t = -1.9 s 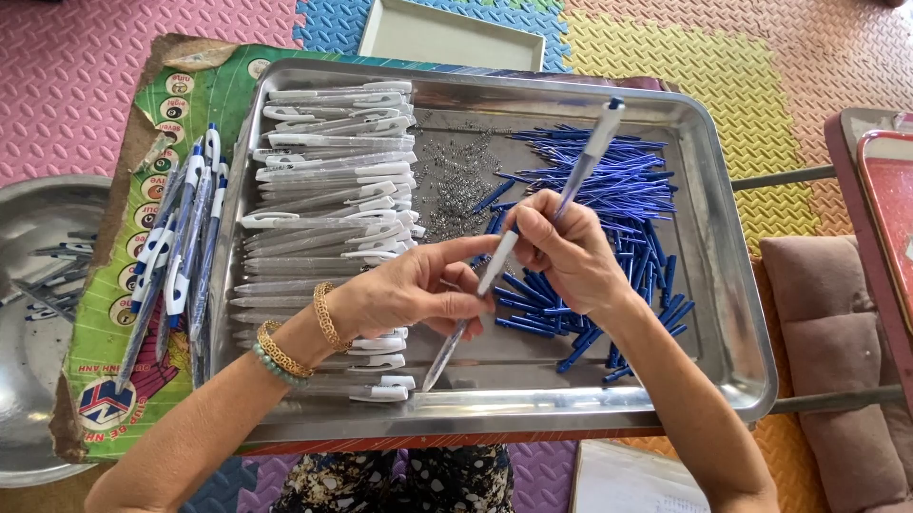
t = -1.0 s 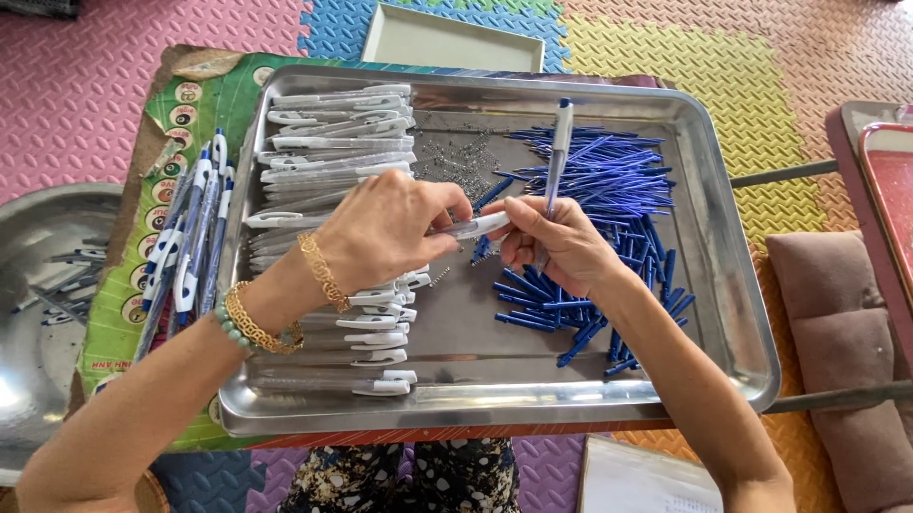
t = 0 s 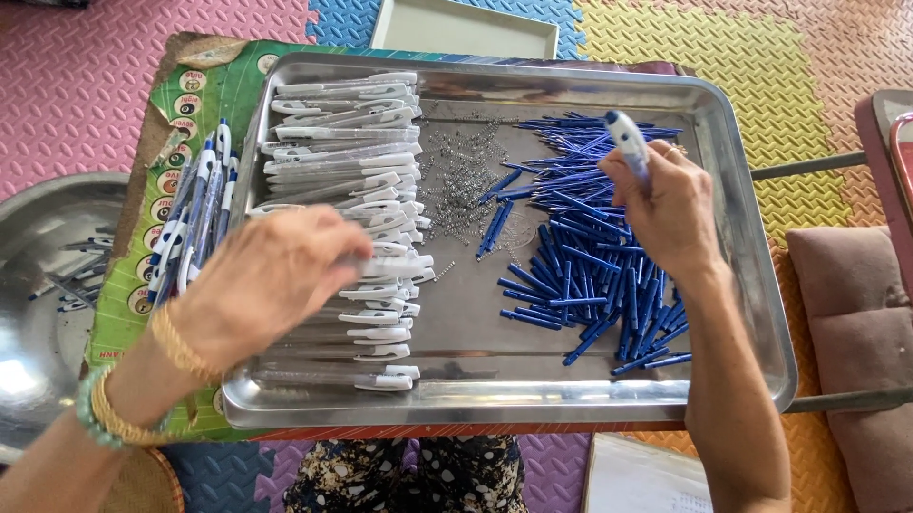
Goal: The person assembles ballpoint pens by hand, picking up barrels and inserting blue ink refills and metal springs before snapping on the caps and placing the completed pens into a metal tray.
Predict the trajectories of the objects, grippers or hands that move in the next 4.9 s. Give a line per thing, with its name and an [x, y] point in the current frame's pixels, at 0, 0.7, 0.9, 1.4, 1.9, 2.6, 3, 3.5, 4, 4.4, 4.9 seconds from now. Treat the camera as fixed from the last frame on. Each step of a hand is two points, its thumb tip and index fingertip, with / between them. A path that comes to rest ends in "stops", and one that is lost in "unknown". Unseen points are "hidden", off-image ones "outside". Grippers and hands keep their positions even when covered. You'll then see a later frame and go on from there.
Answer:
blue and white click pen: [632, 154] [692, 162] [701, 153] [698, 161] [536, 226] [441, 197] [159, 135] [280, 123] [391, 112] [471, 104] [568, 198]
clear pen with white clip: hidden hidden [185, 195] [184, 189] [371, 183] [397, 192] [162, 300] [231, 268] [302, 235] [359, 209] [453, 226]
left hand: [353, 279]/[363, 259] [190, 244]/[174, 209] [189, 229]/[178, 209] [162, 232]/[170, 215] [343, 186]/[326, 158] [410, 188]/[410, 156] [133, 268]/[112, 243] unknown
right hand: [607, 166]/[613, 168] [677, 179]/[678, 175] [683, 166]/[682, 158] [667, 170]/[652, 167] [530, 220]/[522, 156] [423, 223]/[429, 251] [134, 191]/[122, 237] [63, 364]/[76, 354] [48, 312]/[59, 306] [374, 150]/[393, 160] [472, 201]/[492, 198]

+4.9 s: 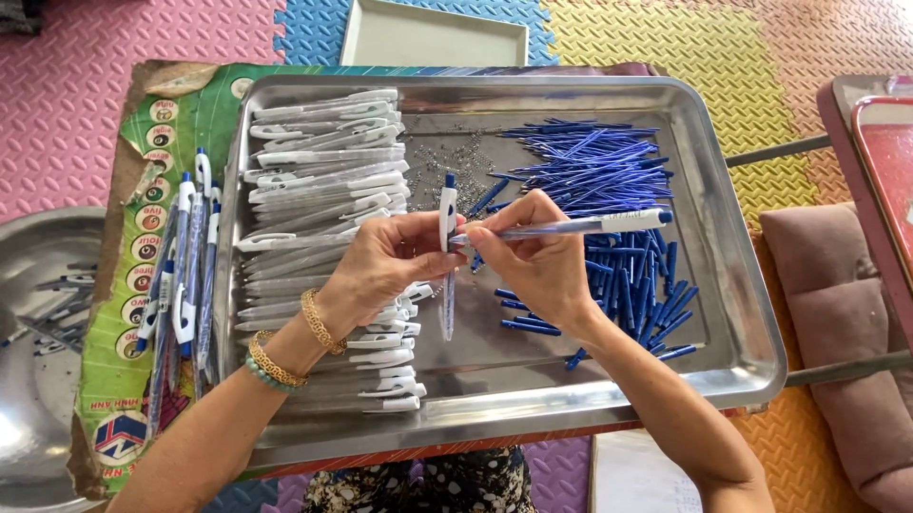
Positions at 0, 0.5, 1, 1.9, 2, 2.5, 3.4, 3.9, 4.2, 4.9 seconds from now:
blue and white click pen: [564, 228] [551, 281] [585, 165] [664, 204] [665, 199] [644, 120] [671, 111] [628, 118] stops
clear pen with white clip: [448, 256] [454, 265] [458, 272] [432, 316] [433, 314] [372, 194] [393, 191] [324, 310] [325, 327] [325, 327]
blue pen plunger: [449, 182] [463, 187] [494, 197] hidden hidden hidden hidden hidden hidden hidden
blue ink refill: hidden hidden hidden [528, 221] [531, 220] [562, 163] hidden hidden hidden hidden
left hand: [463, 264]/[465, 221] [471, 264]/[468, 227] [472, 271]/[485, 232] [455, 312]/[489, 245] [458, 309]/[493, 242] [405, 195]/[416, 193] [452, 205]/[456, 168] [353, 336]/[366, 284] [176, 240]/[153, 197] [161, 258]/[168, 258]
right hand: [467, 233]/[487, 229] [467, 251]/[479, 258] [527, 189]/[501, 185] [626, 230]/[641, 217] [616, 216]/[614, 209] [604, 137]/[584, 147] [650, 127]/[673, 116] [609, 136]/[618, 128] [601, 137]/[602, 136] [594, 142]/[588, 149]

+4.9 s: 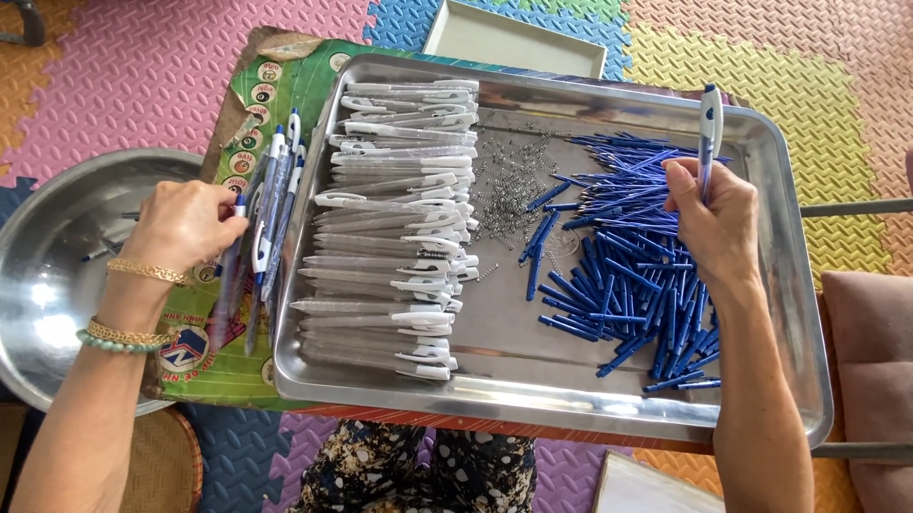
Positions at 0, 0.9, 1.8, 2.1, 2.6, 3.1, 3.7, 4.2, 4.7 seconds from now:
blue and white click pen: [708, 147] [531, 220] [669, 239] [676, 239] [674, 235] [657, 242] [671, 241] [663, 240] [614, 308]
clear pen with white clip: [233, 256] [520, 233] [527, 258] [518, 254] [511, 262] [513, 259] stops
blue pen plunger: hidden hidden [538, 190] [522, 172] [532, 176] [538, 175] [550, 179] stops
left hand: [235, 222]/[240, 223] [506, 179]/[521, 144] [533, 244]/[548, 210] [523, 229]/[538, 202] [521, 231]/[536, 217] [519, 234]/[537, 219] [535, 264]/[550, 222] [535, 266]/[547, 223] [538, 260]/[541, 224]
right hand: [670, 166]/[662, 172] [509, 257]/[523, 280] [561, 227]/[580, 220] [566, 231]/[580, 228] [568, 229]/[580, 230] [559, 233]/[570, 229] [563, 232]/[573, 229] [558, 234]/[571, 233] [540, 252]/[545, 258]

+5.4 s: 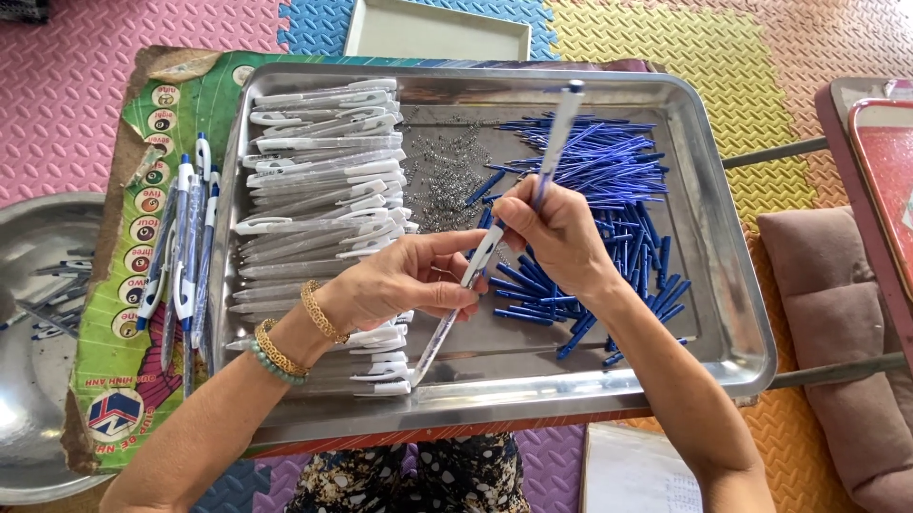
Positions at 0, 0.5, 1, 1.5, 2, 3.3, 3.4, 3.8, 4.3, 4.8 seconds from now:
blue and white click pen: [552, 154] [681, 153] [624, 102] [611, 147] [620, 137] [639, 110] [636, 114] [656, 110] [540, 176] [592, 172]
clear pen with white clip: [455, 305] [431, 320] [396, 283] [357, 191] [311, 341] [323, 341] [323, 341] [323, 341] hidden hidden
clear pen with white clip: hidden hidden hidden hidden hidden [152, 257] [151, 258] [79, 202] [450, 253] [460, 245]
blue pen plunger: [501, 221] [641, 208] hidden hidden hidden hidden hidden hidden hidden hidden
blue ink refill: hidden [523, 209] [526, 182] [531, 179] [525, 182] hidden hidden hidden hidden hidden
left hand: [473, 302]/[496, 240] [454, 315]/[491, 238] [430, 281]/[463, 219] [399, 199]/[410, 197] [346, 392]/[350, 353] [159, 235]/[147, 213] [154, 244]/[155, 228] [103, 218]/[96, 214] [450, 253]/[456, 244] [471, 251]/[469, 201]
right hand: [499, 200]/[496, 218] [651, 164]/[641, 186] [572, 136]/[556, 153] [574, 143]/[557, 155] [566, 151]/[547, 163] [616, 118]/[615, 119] [607, 120]/[609, 128] [605, 127]/[586, 143] [505, 171]/[469, 168] [540, 170]/[490, 172]

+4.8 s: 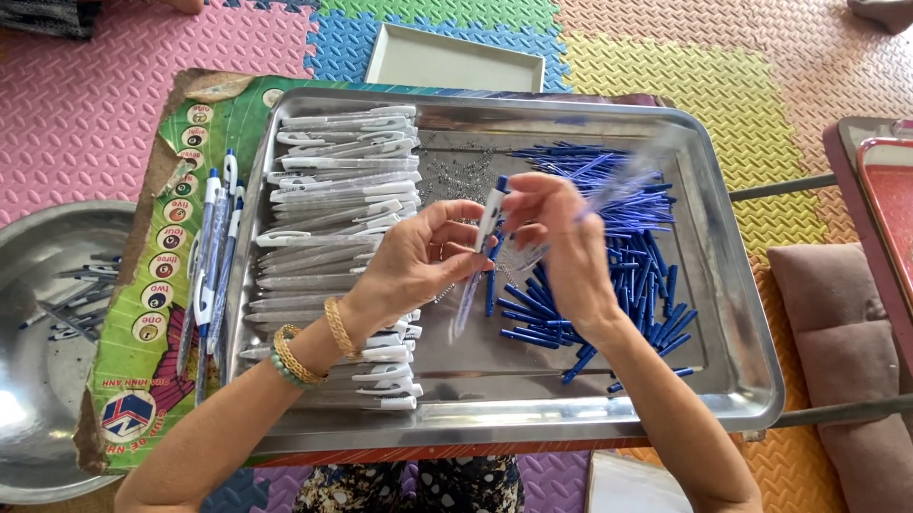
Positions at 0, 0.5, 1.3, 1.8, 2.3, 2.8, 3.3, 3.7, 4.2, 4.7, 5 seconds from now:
blue and white click pen: [606, 192] [599, 257] [582, 269] [628, 221] [688, 130] [659, 194] [639, 141] [627, 151] [613, 156] [653, 138] [650, 133]
clear pen with white clip: [478, 256] [473, 255] [469, 266] [470, 269] [473, 330] [452, 325] [378, 231] [343, 300] hidden hidden hidden
blue pen plunger: [502, 184] [480, 177] [482, 188] [495, 188] [577, 201] hidden hidden hidden hidden hidden hidden
blue ink refill: hidden hidden hidden hidden [534, 247] [543, 226] [537, 191] [533, 199] [523, 212] hidden hidden
left hand: [488, 264]/[488, 216] [482, 259]/[486, 221] [485, 264]/[481, 232] [483, 268]/[492, 236] [486, 327]/[516, 251] [473, 316]/[510, 253] [409, 236]/[426, 223] [363, 304]/[369, 292] [489, 253]/[493, 246] [399, 199]/[412, 188] [201, 217]/[192, 200]
right hand: [558, 188]/[509, 190] [499, 243]/[511, 234] [486, 244]/[501, 250] [539, 201]/[523, 213] [638, 143]/[604, 177] [610, 222]/[585, 216] [594, 157]/[575, 164] [582, 168]/[560, 177] [571, 176]/[550, 191] [634, 152]/[645, 155] [644, 153]/[640, 170]

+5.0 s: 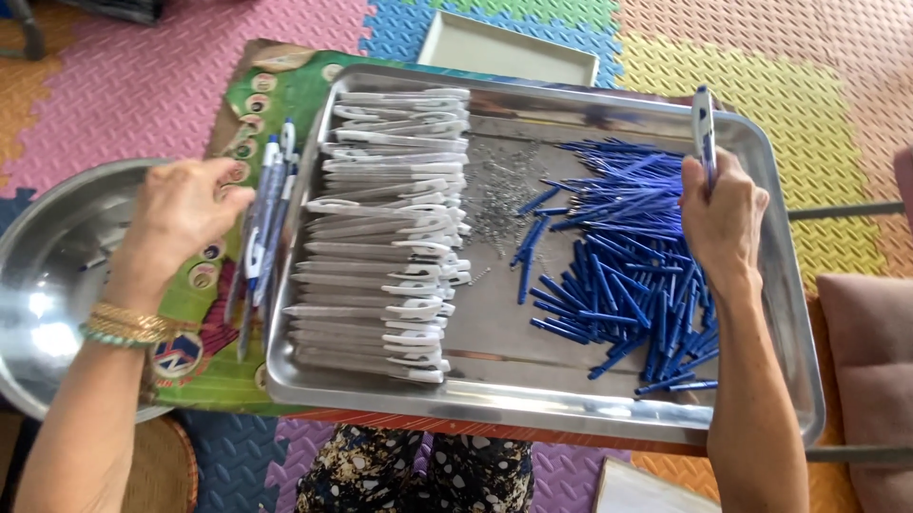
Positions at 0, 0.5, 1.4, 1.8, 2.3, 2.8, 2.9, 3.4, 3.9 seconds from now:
blue and white click pen: [706, 143] [683, 150] [660, 242] [659, 253] [647, 257] [636, 299] [689, 235] [657, 153] [698, 240]
clear pen with white clip: hidden [249, 219] [505, 245] [515, 249] [512, 253] [505, 263] [506, 268] [502, 327] [486, 272]
blue pen plunger: hidden hidden [531, 164] [540, 177] [534, 178] [536, 186] [544, 192] [585, 231] hidden
left hand: [251, 193]/[244, 175] [246, 211]/[250, 207] [510, 253]/[529, 221] [521, 261]/[538, 226] [525, 262]/[532, 233] [519, 266]/[525, 243] [524, 272]/[533, 249] [521, 326]/[557, 260] [502, 279]/[525, 249]
right hand: [698, 163]/[691, 180] [659, 163]/[655, 180] [546, 240]/[561, 228] [544, 241]/[558, 229] [533, 245]/[546, 230] [546, 254]/[544, 259] [594, 210]/[572, 214] [639, 177]/[599, 210] [644, 243]/[635, 247]

